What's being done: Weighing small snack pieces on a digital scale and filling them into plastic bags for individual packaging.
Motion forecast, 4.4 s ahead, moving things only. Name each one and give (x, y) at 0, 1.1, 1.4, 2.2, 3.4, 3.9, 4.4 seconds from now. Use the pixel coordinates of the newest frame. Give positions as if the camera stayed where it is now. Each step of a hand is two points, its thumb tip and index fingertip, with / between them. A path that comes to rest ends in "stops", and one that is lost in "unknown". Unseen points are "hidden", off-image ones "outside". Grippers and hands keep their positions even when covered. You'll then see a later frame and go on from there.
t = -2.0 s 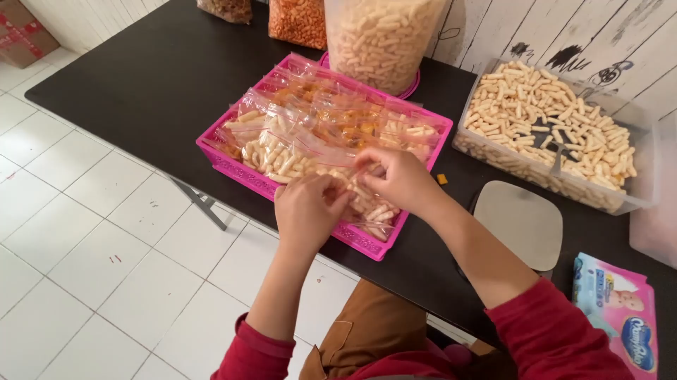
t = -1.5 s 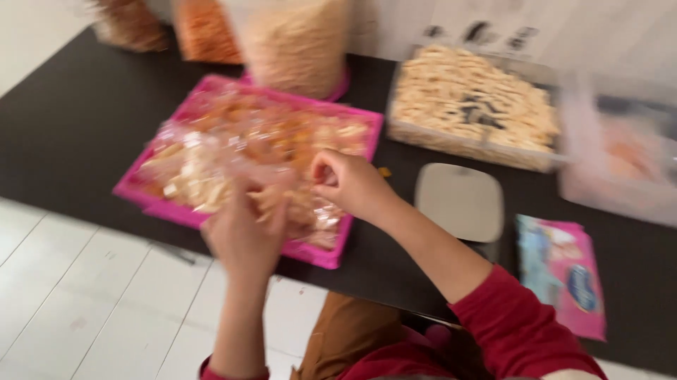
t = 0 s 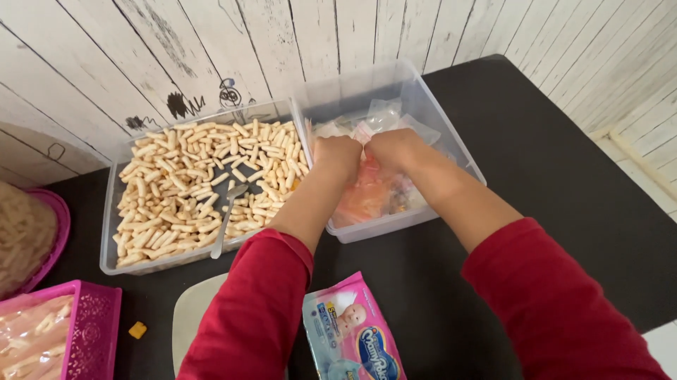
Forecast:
small clear zip bag: hidden (379, 120) (385, 124) (375, 131) (167, 196) (186, 205) (189, 208)
left hand: (345, 169)/(349, 162) (370, 134)/(363, 111) (376, 129)/(377, 120) (358, 113)/(356, 110) (182, 193)/(163, 203) (198, 208)/(179, 209) (222, 211)/(198, 186)
right hand: (380, 178)/(375, 162) (396, 119)/(396, 121) (393, 122)/(392, 125) (409, 139)/(404, 149) (184, 189)/(174, 180) (191, 211)/(187, 199) (204, 202)/(186, 201)

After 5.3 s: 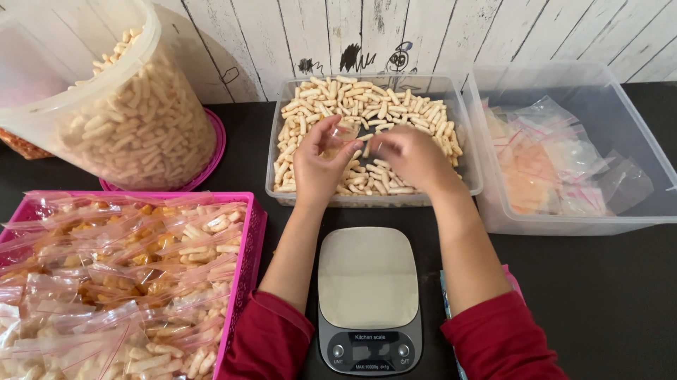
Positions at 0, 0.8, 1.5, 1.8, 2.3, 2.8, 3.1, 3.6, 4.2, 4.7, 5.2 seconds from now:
metal spoon: hidden (396, 141) (395, 122) (386, 128) (403, 130) (397, 144) (420, 126) (409, 114) (419, 109) (390, 147) (419, 124)
small clear zip bag: (340, 139) (337, 138) (357, 151) (358, 152) (333, 142) (336, 142) (335, 142) (348, 148) (339, 140) (337, 142) (332, 144)
left hand: (365, 144)/(339, 116) (365, 142)/(332, 111) (385, 162)/(361, 121) (382, 162)/(362, 124) (351, 138)/(330, 117) (353, 139)/(329, 116) (356, 142)/(329, 115) (373, 155)/(345, 117) (357, 143)/(333, 115) (355, 143)/(331, 115) (348, 141)/(326, 115)
right hand: (373, 148)/(369, 149) (415, 122)/(405, 132) (402, 106)/(394, 119) (390, 121)/(380, 122) (410, 123)/(407, 126) (406, 130)/(397, 139) (440, 111)/(428, 119) (427, 96)/(417, 106) (440, 95)/(430, 101) (397, 135)/(389, 143) (443, 107)/(432, 115)

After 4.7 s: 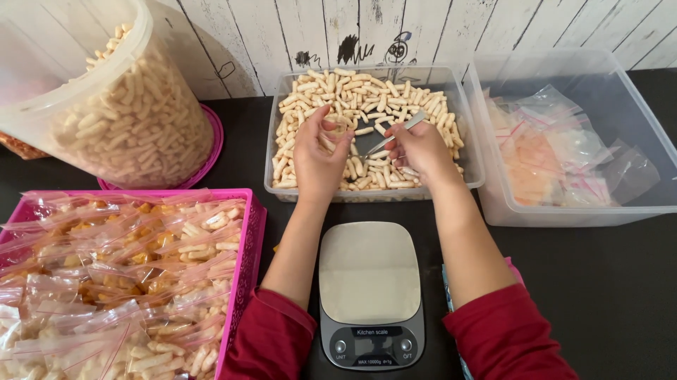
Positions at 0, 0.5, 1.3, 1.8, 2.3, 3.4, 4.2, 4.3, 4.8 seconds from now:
metal spoon: (388, 139) (417, 115) (398, 102) (384, 107) (409, 96) hidden (379, 149) stops
small clear zip bag: (334, 135) (330, 137) (350, 142) (348, 146) (337, 154) (365, 200) (370, 256) stops
left hand: (352, 135)/(327, 107) (345, 133)/(322, 108) (363, 147)/(341, 105) (369, 142)/(327, 93) (334, 130)/(320, 96) (358, 169)/(339, 123) (323, 238)/(299, 215) (318, 235)/(295, 213) (340, 239)/(330, 224)
right hand: (396, 127)/(388, 135) (442, 97)/(430, 105) (414, 89)/(404, 95) (401, 91)/(391, 96) (425, 84)/(414, 88) (364, 184)/(364, 170) (420, 229)/(420, 215) (425, 228)/(424, 214) (421, 231)/(417, 218)

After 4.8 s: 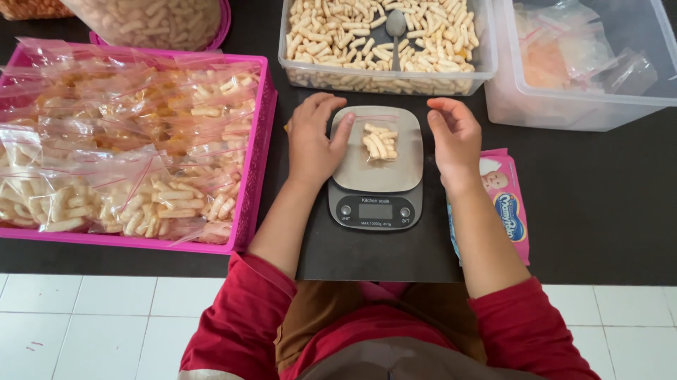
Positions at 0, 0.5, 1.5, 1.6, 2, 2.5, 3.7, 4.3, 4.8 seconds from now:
small clear zip bag: (379, 140) (378, 141) (379, 123) (371, 119) (235, 142) (49, 132) hidden hidden hidden
left hand: (352, 118)/(344, 103) (369, 132)/(361, 129) (382, 127)/(374, 122) (378, 125)/(368, 116) (228, 141)/(224, 126) (39, 109)/(35, 98) (494, 60)/(499, 61) (513, 67)/(519, 68) (566, 19)/(564, 12)
right hand: (430, 115)/(429, 102) (390, 133)/(395, 116) (386, 130)/(389, 120) (379, 125)/(382, 102) (268, 107)/(269, 101) (55, 128)/(52, 111) (538, 45)/(527, 41) (573, 73)/(560, 71) (576, 71)/(576, 55)

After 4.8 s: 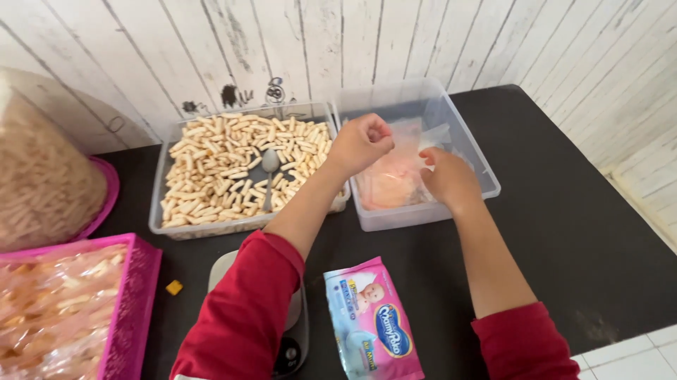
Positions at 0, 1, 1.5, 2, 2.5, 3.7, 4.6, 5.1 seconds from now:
metal spoon: (270, 177) (270, 177) (270, 177) (272, 178) (274, 151) (261, 151) (271, 161) (280, 165)
small clear zip bag: (402, 142) (230, 185) (232, 191) (212, 183) (211, 183) (221, 190) (213, 183) (211, 182)
left hand: (390, 144)/(388, 138) (235, 186)/(227, 175) (254, 194)/(235, 165) (232, 182)/(210, 161) (232, 183)/(209, 162) (244, 192)/(217, 162) (232, 179)/(211, 165) (234, 179)/(204, 161)
right hand: (425, 170)/(423, 156) (232, 185)/(230, 177) (247, 187)/(233, 186) (275, 200)/(267, 206) (279, 134)/(282, 137) (276, 118)/(274, 132) (282, 148)/(278, 152) (299, 140)/(291, 152)

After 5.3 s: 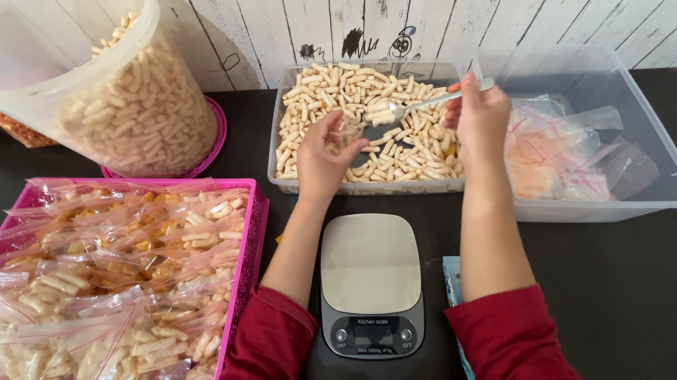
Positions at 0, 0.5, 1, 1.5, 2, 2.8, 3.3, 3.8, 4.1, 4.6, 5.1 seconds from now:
metal spoon: (425, 103) (381, 114) (383, 121) (392, 133) (423, 91) (395, 113) (393, 141) (391, 163) stops
small clear zip bag: (342, 138) (346, 141) (333, 132) (333, 132) (340, 134) (331, 149) (362, 175) (374, 257) stops
left hand: (372, 143)/(339, 113) (373, 146)/(346, 116) (356, 133)/(330, 110) (354, 132)/(329, 110) (363, 141)/(335, 109) (306, 111)/(319, 97) (343, 146)/(358, 136) (387, 229)/(373, 205) (341, 222)/(324, 204) (325, 217)/(318, 206) (358, 240)/(349, 232)
right hand: (472, 75)/(452, 90) (403, 92)/(399, 97) (407, 110)/(399, 113) (420, 108)/(406, 120) (468, 65)/(447, 79) (394, 111)/(390, 104) (383, 197)/(382, 169) (385, 231)/(386, 223) (403, 225)/(412, 208) (424, 216)/(424, 205) (388, 238)/(396, 215)

